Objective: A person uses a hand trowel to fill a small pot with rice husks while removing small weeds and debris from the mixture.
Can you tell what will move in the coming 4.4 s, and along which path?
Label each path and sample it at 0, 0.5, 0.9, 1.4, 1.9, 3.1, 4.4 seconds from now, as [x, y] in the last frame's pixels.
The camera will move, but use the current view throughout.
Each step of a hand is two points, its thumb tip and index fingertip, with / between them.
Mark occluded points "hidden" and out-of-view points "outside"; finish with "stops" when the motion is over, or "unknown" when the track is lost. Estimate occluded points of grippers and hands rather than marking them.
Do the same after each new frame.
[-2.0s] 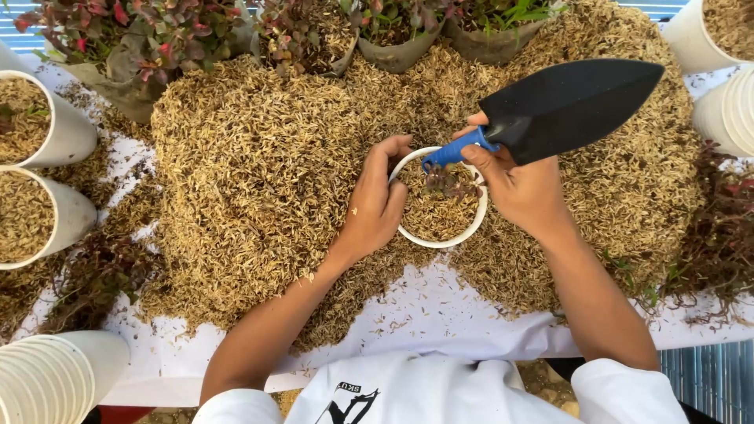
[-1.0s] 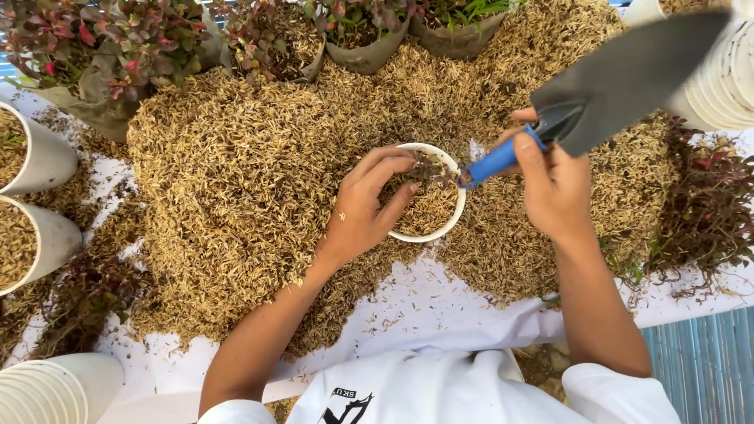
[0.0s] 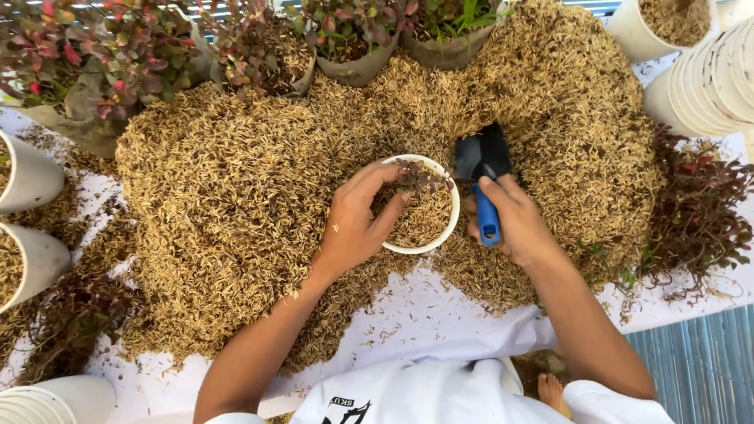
black hand trowel with blue handle: [484, 174] [472, 171] [480, 173] [503, 212] [491, 212] [505, 221] [521, 151]
left hand: [403, 194]/[412, 180] [403, 194]/[412, 181] [395, 197]/[407, 183] [367, 189]/[383, 153] [386, 208]/[401, 169] [401, 192]/[406, 164] [394, 194]/[404, 167]
right hand: [486, 180]/[481, 171] [481, 180]/[466, 165] [495, 190]/[475, 176] [523, 234]/[501, 227] [510, 238]/[508, 253] [525, 250]/[521, 264] [458, 203]/[457, 168]

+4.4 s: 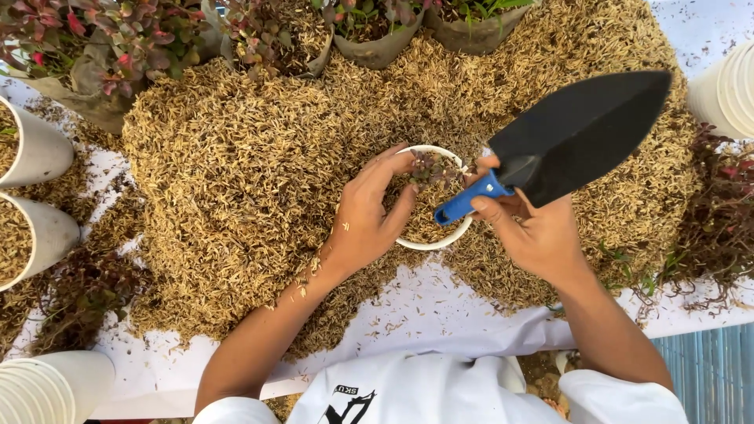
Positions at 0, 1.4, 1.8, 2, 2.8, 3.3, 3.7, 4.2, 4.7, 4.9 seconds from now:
black hand trowel with blue handle: [550, 148] [527, 87] [580, 132] [585, 150] [551, 214] [514, 223] [583, 208] [527, 87] [490, 85] [519, 76]
left hand: [408, 187]/[421, 160] [376, 198]/[375, 136] [409, 209]/[421, 162] [408, 201]/[420, 161] [393, 194]/[415, 157] [379, 188]/[405, 147] [375, 192]/[394, 141] [374, 197]/[370, 132] stops
right hand: [477, 201]/[479, 164] [454, 142]/[455, 106] [488, 169]/[500, 129] [495, 181]/[506, 142] [463, 229]/[479, 191] [421, 233]/[438, 200] [471, 225]/[480, 193] [441, 145]/[442, 116] [423, 145]/[417, 129] [444, 144]/[442, 114]

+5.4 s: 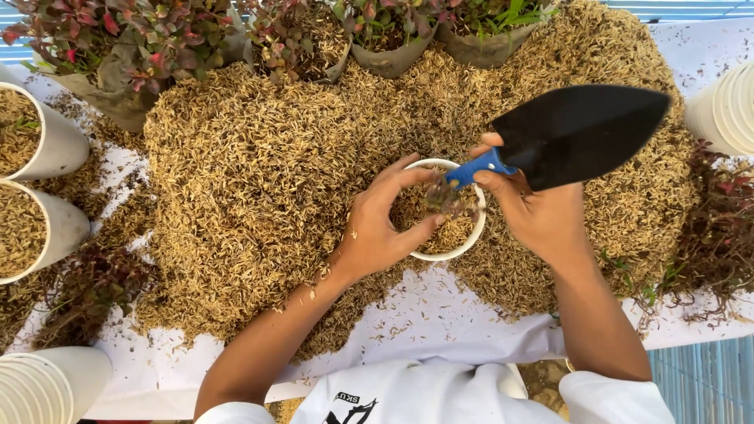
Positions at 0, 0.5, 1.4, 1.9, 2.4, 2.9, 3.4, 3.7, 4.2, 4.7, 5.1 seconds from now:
black hand trowel with blue handle: [556, 144] [568, 158] [540, 118] [527, 135] [563, 130] [536, 137] [532, 164] [533, 196] [518, 169] [512, 179] [518, 197]
left hand: [435, 217]/[434, 174] [428, 200]/[437, 188] [425, 202]/[431, 188] [423, 204]/[432, 190] [417, 203]/[431, 169] [393, 189]/[418, 152] [407, 214]/[438, 174] [427, 208]/[440, 192] [423, 204]/[437, 186] [401, 189]/[416, 146] [393, 190]/[411, 144]
right hand: [476, 172]/[482, 137] [491, 184]/[498, 149] [477, 155]/[474, 125] [467, 159]/[465, 132] [494, 169]/[482, 135] [483, 184]/[466, 158] [524, 202]/[515, 212] [531, 227]/[525, 212] [521, 190]/[515, 176] [517, 203]/[509, 184] [532, 225]/[512, 205]

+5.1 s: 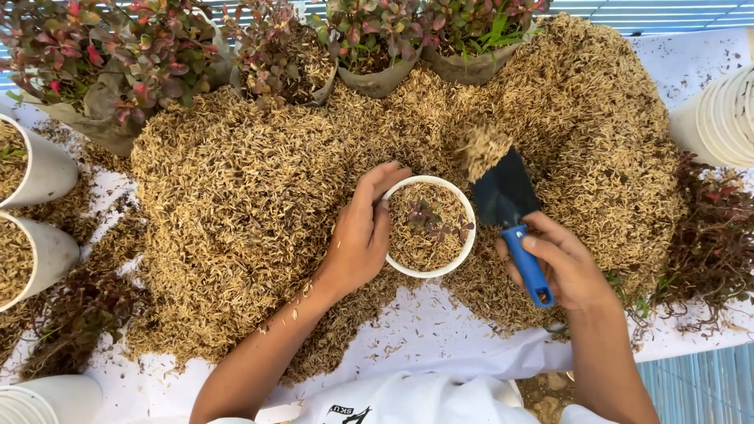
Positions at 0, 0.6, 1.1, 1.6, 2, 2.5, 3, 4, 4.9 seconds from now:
black hand trowel with blue handle: [508, 212] [500, 229] [488, 229] [506, 232] [505, 231] [481, 219] [522, 138] [461, 107] [551, 130]
left hand: [381, 211]/[397, 165] [382, 217]/[391, 169] [387, 209]/[392, 168] [386, 216]/[411, 189] [385, 216]/[414, 182] [391, 206]/[408, 180] [417, 235]/[420, 205] [370, 218]/[372, 167] [387, 226]/[398, 179]
right hand: [522, 239]/[502, 220] [526, 260]/[503, 249] [511, 258]/[501, 255] [533, 268]/[524, 264] [528, 269]/[517, 263] [503, 254]/[492, 249] [502, 199]/[499, 173] [419, 174]/[417, 162] [483, 176]/[484, 166]

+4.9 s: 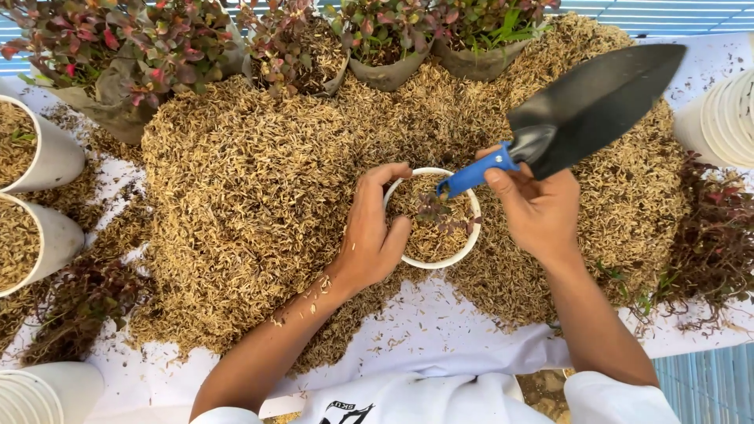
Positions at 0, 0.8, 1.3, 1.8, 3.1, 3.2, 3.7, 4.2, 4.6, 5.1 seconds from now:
black hand trowel with blue handle: [562, 124] [524, 120] [587, 131] [593, 183] [544, 230] [534, 228] [604, 218] [593, 179] [584, 132] [501, 102]
left hand: [396, 217]/[408, 169] [395, 217]/[408, 169] [402, 222]/[418, 176] [387, 204]/[408, 164] [389, 202]/[382, 150] [390, 203]/[385, 151] [412, 221]/[424, 182] [406, 225]/[415, 177] [404, 231]/[407, 180] [390, 218]/[391, 171]
right hand: [493, 168]/[494, 158] [461, 172]/[459, 162] [505, 177]/[505, 165] [509, 215]/[513, 200] [458, 245]/[475, 227] [458, 244]/[473, 224] [505, 235]/[521, 213] [503, 201]/[512, 182] [494, 168]/[496, 153] [444, 161]/[439, 151]

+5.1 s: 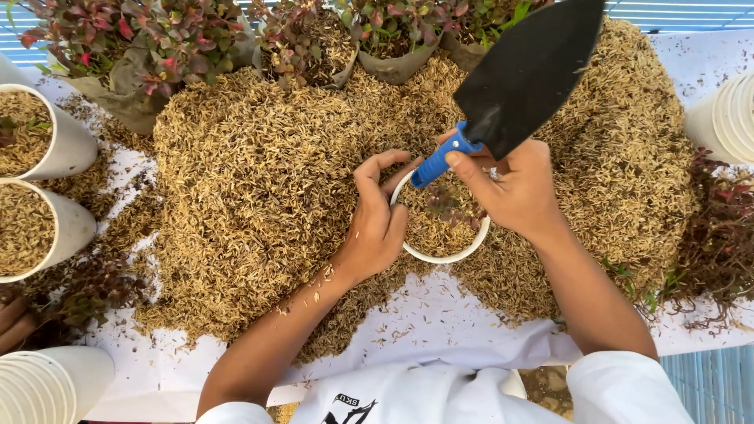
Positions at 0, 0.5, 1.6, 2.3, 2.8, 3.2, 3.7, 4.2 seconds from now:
black hand trowel with blue handle: [509, 92] [482, 91] [458, 100] [453, 103] [522, 87] [590, 100] [626, 123] [569, 122]
left hand: [396, 209]/[398, 162] [390, 236]/[400, 191] [391, 216]/[391, 169] [390, 200]/[391, 161] [392, 198]/[400, 161] [390, 202]/[412, 157] [402, 203]/[418, 159] [396, 206]/[418, 159]
right hand: [452, 151]/[447, 141] [438, 161]/[434, 150] [433, 166]/[428, 161] [427, 170]/[425, 170] [464, 142]/[462, 143] [512, 148]/[508, 140] [531, 165]/[543, 144] [490, 157]/[494, 142]

